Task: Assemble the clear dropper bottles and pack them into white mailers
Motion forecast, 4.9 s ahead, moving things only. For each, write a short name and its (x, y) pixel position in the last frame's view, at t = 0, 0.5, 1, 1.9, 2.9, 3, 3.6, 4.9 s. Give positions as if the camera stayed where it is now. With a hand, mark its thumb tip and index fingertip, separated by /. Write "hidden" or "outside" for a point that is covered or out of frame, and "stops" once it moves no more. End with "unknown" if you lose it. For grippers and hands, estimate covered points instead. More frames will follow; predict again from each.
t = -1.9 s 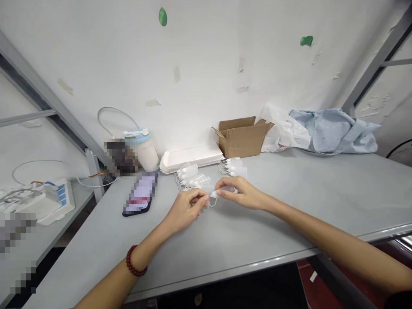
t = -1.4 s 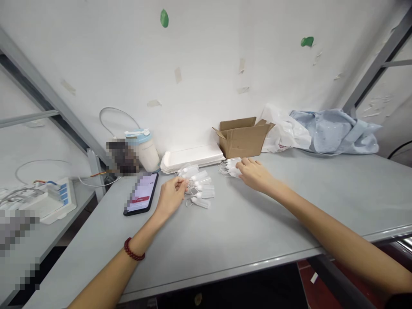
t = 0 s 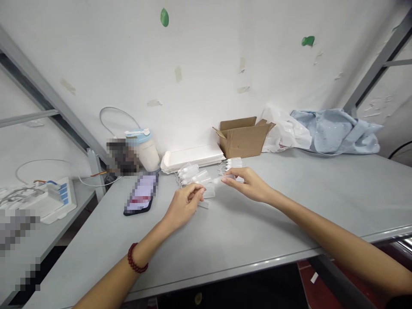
clear dropper bottle with white cap: (224, 179) (222, 184) (222, 184) (218, 190) (218, 187) (219, 187) (210, 195) (210, 195)
clear dropper bottle with white cap: hidden hidden hidden hidden hidden hidden (238, 175) (222, 183)
left hand: (205, 190)/(207, 194) (205, 187)/(204, 198) (205, 188)/(205, 198) (206, 193)/(206, 205) (206, 190)/(202, 200) (206, 190)/(202, 200) (198, 189)/(194, 199) (207, 190)/(209, 195)
right hand: (222, 179)/(224, 184) (220, 183)/(221, 189) (220, 183)/(220, 189) (216, 191)/(217, 197) (217, 185)/(217, 192) (217, 185)/(217, 192) (236, 177)/(236, 174) (224, 178)/(220, 185)

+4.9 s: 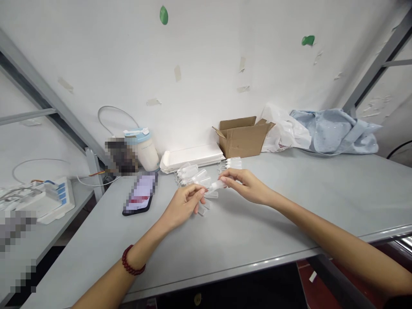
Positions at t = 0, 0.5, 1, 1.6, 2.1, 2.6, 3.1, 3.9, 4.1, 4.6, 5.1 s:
clear dropper bottle with white cap: (221, 183) (225, 176) (225, 177) (221, 184) (221, 187) (221, 192) (221, 191) (220, 192) (221, 192) (219, 190) (210, 198)
left hand: (206, 190)/(209, 195) (209, 195)/(207, 201) (207, 192)/(207, 197) (207, 193)/(210, 198) (208, 195)/(211, 198) (210, 202)/(212, 209) (211, 202)/(214, 202) (209, 201)/(210, 208) (209, 200)/(210, 209) (207, 195)/(208, 202) (196, 187)/(191, 197)
right hand: (223, 178)/(220, 184) (226, 171)/(222, 178) (226, 172)/(223, 178) (223, 179)/(220, 183) (221, 182)/(219, 186) (220, 189)/(217, 193) (220, 187)/(217, 191) (219, 190)/(217, 193) (220, 189)/(217, 192) (219, 188)/(217, 189) (237, 175)/(232, 170)

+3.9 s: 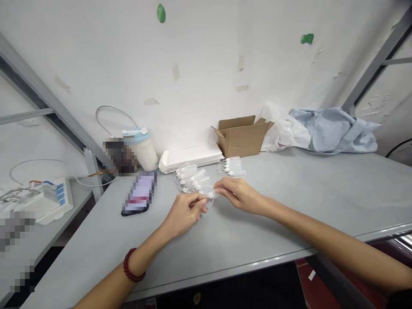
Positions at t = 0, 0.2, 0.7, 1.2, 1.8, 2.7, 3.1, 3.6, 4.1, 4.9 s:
clear dropper bottle with white cap: (219, 191) (220, 191) (218, 190) (208, 200) stops
clear dropper bottle with white cap: (237, 173) (237, 173) (237, 173) (236, 171) (235, 174) (222, 187) (222, 189) (222, 190) (219, 190) (219, 195)
left hand: (208, 201)/(209, 208) (208, 200)/(209, 208) (206, 195)/(206, 202) (195, 187)/(190, 197) (192, 183)/(186, 197) (201, 188)/(202, 192) (204, 191)/(205, 194) (203, 190)/(205, 194) (204, 191)/(204, 196) (206, 195)/(206, 202)
right hand: (218, 190)/(216, 193) (218, 189)/(216, 192) (217, 188)/(215, 189) (236, 174)/(231, 169) (236, 177)/(233, 175) (220, 189)/(216, 189) (219, 192)/(215, 192) (218, 192)/(214, 192) (216, 193)/(212, 191) (215, 198)/(211, 196)

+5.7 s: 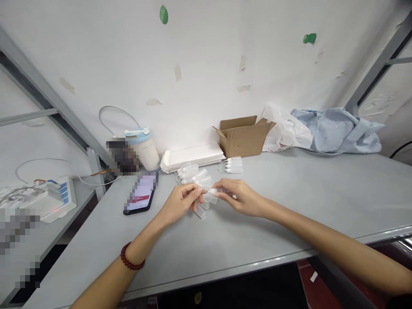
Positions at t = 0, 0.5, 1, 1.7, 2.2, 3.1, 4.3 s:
clear dropper bottle with white cap: (220, 192) (221, 197) (215, 186) (211, 193) stops
clear dropper bottle with white cap: (235, 171) (235, 171) (235, 171) (234, 171) (234, 172) (223, 184) (222, 187)
left hand: (203, 189)/(204, 200) (209, 198)/(207, 208) (203, 192)/(200, 200) (191, 181)/(186, 194) (194, 182)/(190, 194) (206, 195)/(208, 196) (207, 192)/(207, 201)
right hand: (217, 194)/(212, 193) (217, 198)/(213, 197) (217, 191)/(214, 185) (233, 176)/(229, 171) (235, 176)/(232, 173) (219, 183)/(216, 188) (218, 184)/(219, 194)

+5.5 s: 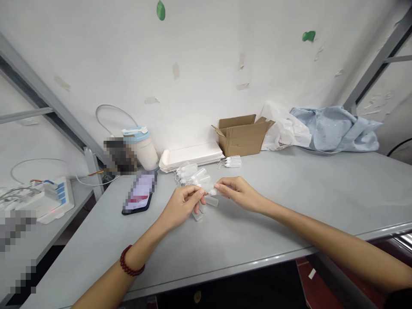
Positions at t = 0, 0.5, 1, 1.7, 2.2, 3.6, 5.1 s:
clear dropper bottle with white cap: (221, 190) (221, 195) (211, 185) (206, 187) stops
clear dropper bottle with white cap: (234, 165) (234, 165) (234, 165) (234, 164) (234, 165) (220, 171) (216, 182)
left hand: (205, 190)/(206, 202) (210, 197)/(207, 207) (199, 184)/(197, 194) (193, 182)/(188, 193) (187, 177)/(184, 192) (194, 179)/(196, 183) (201, 185)/(201, 194)
right hand: (216, 184)/(221, 196) (214, 190)/(218, 201) (216, 188)/(211, 184) (233, 173)/(228, 166) (234, 173)/(230, 167) (224, 173)/(217, 173) (220, 183)/(216, 187)

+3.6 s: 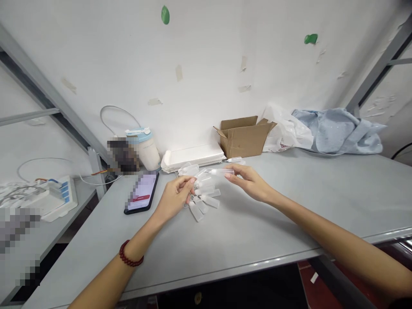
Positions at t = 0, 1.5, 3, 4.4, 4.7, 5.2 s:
clear dropper bottle with white cap: (221, 172) (218, 183) (216, 188) (208, 184) stops
left hand: (195, 180)/(198, 183) (202, 186)/(203, 194) (204, 189)/(204, 200) (193, 180)/(192, 189) (190, 177)/(188, 191) (196, 180)/(192, 194)
right hand: (226, 174)/(219, 174) (222, 184)/(218, 188) (218, 191)/(214, 191) (245, 170)/(231, 168) (249, 169)/(235, 168) (239, 168)/(231, 167)

